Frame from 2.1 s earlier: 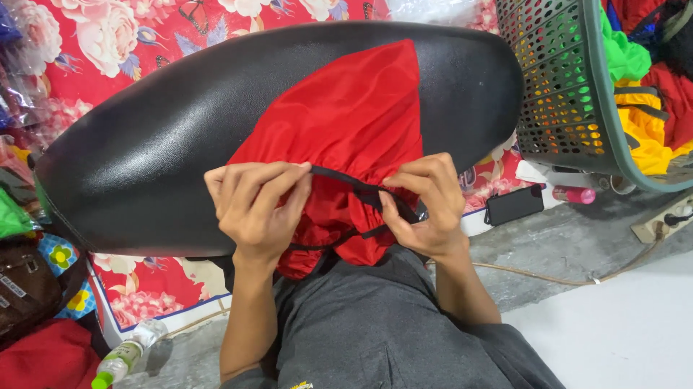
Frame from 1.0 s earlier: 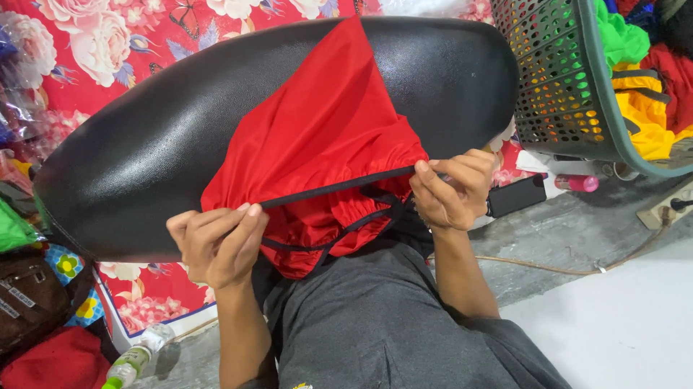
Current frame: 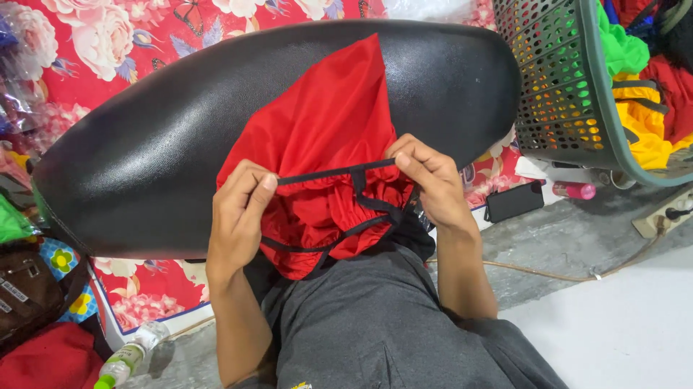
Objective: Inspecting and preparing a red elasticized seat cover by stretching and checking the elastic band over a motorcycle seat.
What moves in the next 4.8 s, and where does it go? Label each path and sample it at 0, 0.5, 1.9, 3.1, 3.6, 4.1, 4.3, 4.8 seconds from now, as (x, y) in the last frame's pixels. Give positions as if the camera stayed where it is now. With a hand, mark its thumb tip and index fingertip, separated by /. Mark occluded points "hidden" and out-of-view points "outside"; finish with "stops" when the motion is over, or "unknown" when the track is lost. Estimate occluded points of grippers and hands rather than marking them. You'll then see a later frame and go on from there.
red seat cover with black elastic trim: (323, 160) (323, 161) (312, 166) (303, 163) (302, 146) (294, 158) (303, 161) (306, 162)
left hand: (268, 174)/(279, 199) (264, 168)/(278, 194) (277, 168)/(283, 185) (227, 174)/(247, 180) (328, 183)/(328, 185) (229, 197)/(238, 211) (235, 215)/(245, 226) (228, 199)/(235, 209)
right hand: (400, 157)/(393, 177) (398, 155)/(391, 173) (350, 177)/(353, 169) (370, 163)/(370, 173) (363, 184)/(368, 193) (404, 161)/(400, 176) (422, 165)/(417, 179) (435, 146)/(428, 159)

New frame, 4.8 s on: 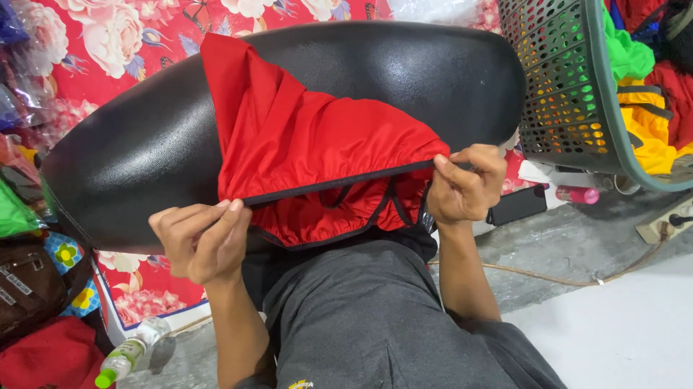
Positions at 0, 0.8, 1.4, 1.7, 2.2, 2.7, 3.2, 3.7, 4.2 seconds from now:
red seat cover with black elastic trim: (314, 157) (307, 153) (303, 161) (304, 161) (303, 159) (301, 161) (299, 150) (301, 156) (307, 163)
left hand: (235, 192)/(242, 202) (272, 182)/(272, 180) (233, 172)/(245, 199) (236, 173)/(251, 197) (267, 197)/(268, 192) (245, 198)/(253, 202) (328, 179)/(333, 178) (262, 159)/(276, 172) (267, 192)/(274, 205)
right hand: (443, 144)/(436, 158) (389, 154)/(378, 151) (408, 132)/(406, 160) (408, 132)/(406, 160) (386, 166)/(379, 162) (378, 160)/(376, 178) (365, 169)/(368, 191) (377, 180)/(376, 180) (445, 159)/(425, 175)

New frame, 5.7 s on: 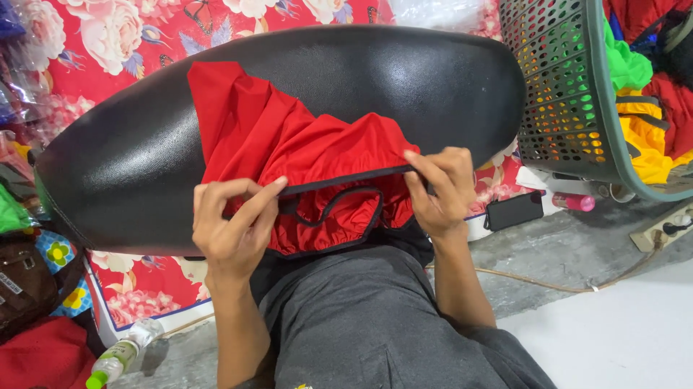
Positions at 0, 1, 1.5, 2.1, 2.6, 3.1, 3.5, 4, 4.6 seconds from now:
left hand: (267, 179)/(281, 184) (285, 178)/(287, 175) (276, 188)/(279, 200) (350, 188)/(348, 188) (249, 168)/(258, 183) (241, 185)/(253, 199) (206, 185)/(219, 197) (286, 184)/(290, 181) (248, 156)/(253, 174)
right hand: (407, 161)/(406, 156) (387, 195)/(392, 184) (415, 171)/(406, 184) (394, 168)/(383, 188) (415, 165)/(408, 176) (438, 150)/(434, 156) (457, 139)/(453, 145) (397, 159)/(401, 142) (393, 139)/(388, 152)

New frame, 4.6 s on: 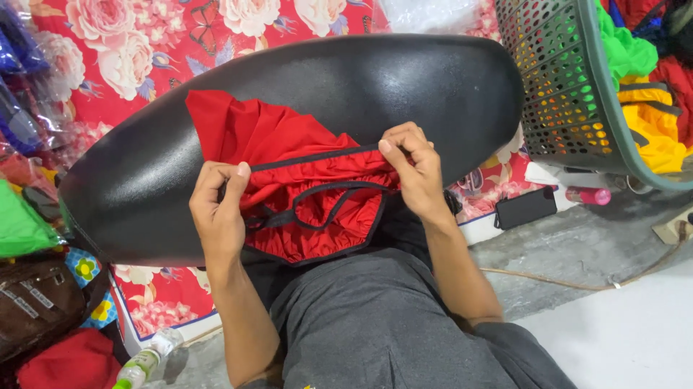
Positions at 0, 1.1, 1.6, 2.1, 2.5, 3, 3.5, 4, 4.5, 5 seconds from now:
red seat cover with black elastic trim: (298, 175) (301, 170) (300, 175) (302, 166) (303, 165) (307, 175) (318, 184) stops
left hand: (242, 167)/(249, 184) (263, 212)/(267, 221) (321, 225)/(295, 223) (319, 173)/(324, 168) (339, 175)/(344, 186) (264, 189)/(271, 205) (252, 195)/(259, 211) (227, 192)/(235, 207) (250, 194)/(265, 206) (240, 200)/(246, 208)
right hand: (383, 141)/(380, 155) (401, 168)/(415, 177) (380, 168)/(396, 197) (381, 168)/(384, 203) (386, 169)/(378, 194) (417, 159)/(409, 165) (405, 157)/(403, 164) (402, 158)/(399, 165) (391, 170)/(392, 172) (414, 158)/(408, 168)

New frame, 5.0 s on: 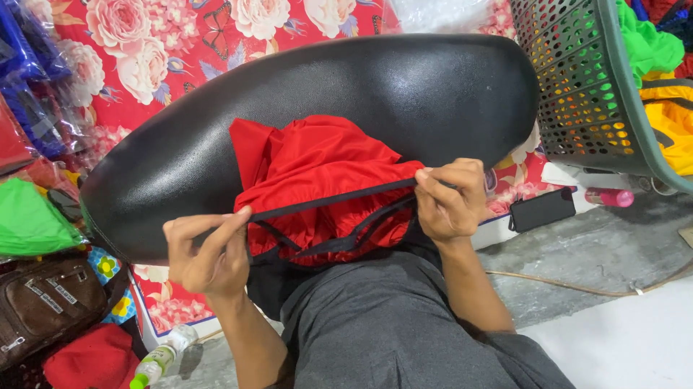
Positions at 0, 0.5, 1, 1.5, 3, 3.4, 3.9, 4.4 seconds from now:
red seat cover with black elastic trim: (323, 186) (323, 190) (322, 190) (319, 185) (346, 163) (363, 161) (362, 164) (355, 166)
left hand: (245, 205)/(251, 213) (246, 192)/(262, 213) (296, 231)/(290, 224) (289, 210)/(277, 208) (243, 194)/(248, 214) (277, 194)/(278, 207) (265, 194)/(267, 204) (287, 197)/(286, 199)
right hand: (418, 165)/(413, 174) (392, 169)/(389, 190) (379, 190)/(376, 188) (388, 179)/(384, 205) (435, 145)/(425, 160) (463, 159)/(455, 170) (484, 159)/(475, 164) (411, 176)/(407, 172)

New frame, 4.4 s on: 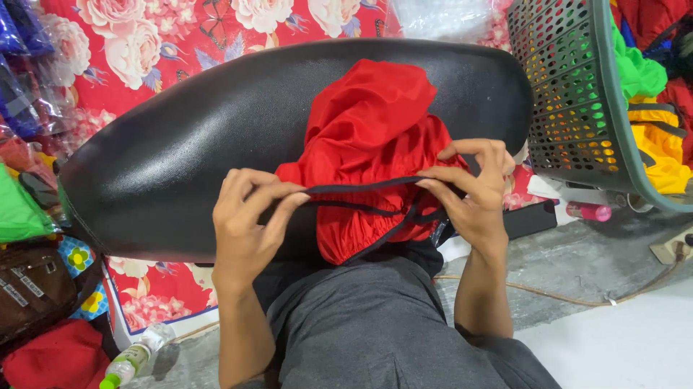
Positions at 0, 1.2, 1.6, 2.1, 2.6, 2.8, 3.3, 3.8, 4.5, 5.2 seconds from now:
red seat cover with black elastic trim: (370, 160) (372, 157) (357, 152) (350, 160) (345, 158) (343, 154) (348, 151) (347, 166) (373, 161) (357, 151)
left hand: (301, 186)/(300, 188) (302, 194)/(317, 194) (277, 188)/(294, 174) (269, 153)/(289, 144) (296, 154)/(302, 142) (292, 156)/(301, 148) (301, 153)/(314, 160) (298, 140)/(303, 169) (332, 146)/(336, 179) (304, 120)/(310, 147)
right hand: (423, 173)/(420, 169) (434, 176)/(433, 188) (387, 189)/(388, 191) (332, 238)/(328, 221) (336, 196)/(338, 144) (349, 173)/(352, 99) (347, 180)/(347, 122) (546, 163)/(562, 164) (537, 178)/(542, 167) (458, 203)/(452, 177)

